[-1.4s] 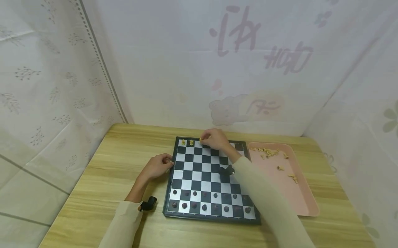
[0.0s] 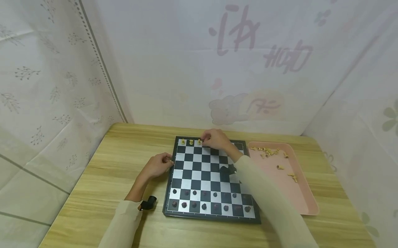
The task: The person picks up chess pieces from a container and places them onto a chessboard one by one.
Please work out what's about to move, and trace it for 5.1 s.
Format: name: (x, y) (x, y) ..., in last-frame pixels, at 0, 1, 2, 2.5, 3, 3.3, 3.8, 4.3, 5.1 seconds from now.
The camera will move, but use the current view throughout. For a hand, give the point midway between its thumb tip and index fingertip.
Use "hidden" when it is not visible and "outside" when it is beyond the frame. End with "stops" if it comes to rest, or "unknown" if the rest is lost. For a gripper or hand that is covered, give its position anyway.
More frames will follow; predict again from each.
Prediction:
right hand: (209, 142) (248, 140) (286, 149) (288, 151) (287, 152) (285, 152) (283, 153) (283, 154) (286, 155)

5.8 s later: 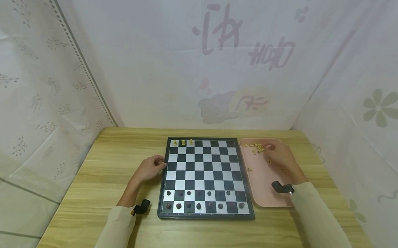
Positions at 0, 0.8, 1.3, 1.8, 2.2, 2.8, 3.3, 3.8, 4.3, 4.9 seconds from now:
tall gold chess piece: hidden hidden hidden hidden hidden (256, 147) (255, 147) (248, 141) (236, 137) (220, 135)
right hand: (272, 147) (265, 147) (265, 150) (265, 150) (266, 151) (266, 149) (264, 149) (255, 143) (242, 139) (227, 137)

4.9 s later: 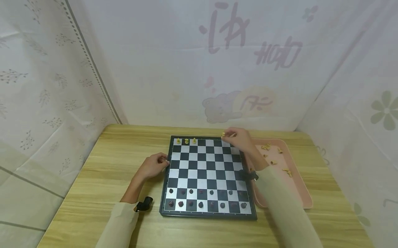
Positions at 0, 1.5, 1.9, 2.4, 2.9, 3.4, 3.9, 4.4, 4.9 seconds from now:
tall gold chess piece: (223, 134) (202, 140) stops
right hand: (230, 137) (208, 142) (213, 142) (225, 142) (245, 141) (269, 138) (281, 142) (276, 146) (277, 145)

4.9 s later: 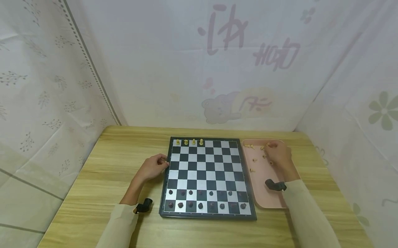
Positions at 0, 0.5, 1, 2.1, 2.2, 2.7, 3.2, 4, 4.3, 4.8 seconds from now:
tall gold chess piece: (266, 145) (269, 145) (266, 145) (240, 135) (237, 135) (222, 136) (211, 140) stops
right hand: (276, 145) (278, 145) (275, 145) (248, 135) (245, 135) (229, 136) (218, 140) (217, 142) (221, 142) (236, 140)

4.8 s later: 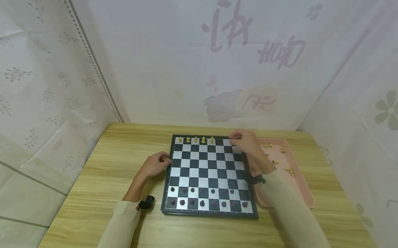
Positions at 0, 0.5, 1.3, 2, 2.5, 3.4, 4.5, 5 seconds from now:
right hand: (238, 139) (257, 144) (275, 150) (284, 156) (280, 158) (284, 154) (283, 163) (281, 163)

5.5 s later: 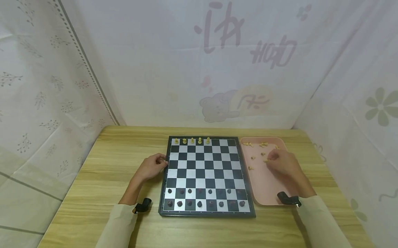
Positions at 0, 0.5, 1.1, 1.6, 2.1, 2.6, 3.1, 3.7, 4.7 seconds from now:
small gold chess piece: (277, 147) (277, 147) (277, 147) (277, 147) (277, 149) (273, 151) (269, 153) (266, 156) (265, 157)
right hand: (276, 161) (271, 159) (276, 159) (288, 150) (286, 149) (280, 148) (279, 148) (280, 154) (273, 148)

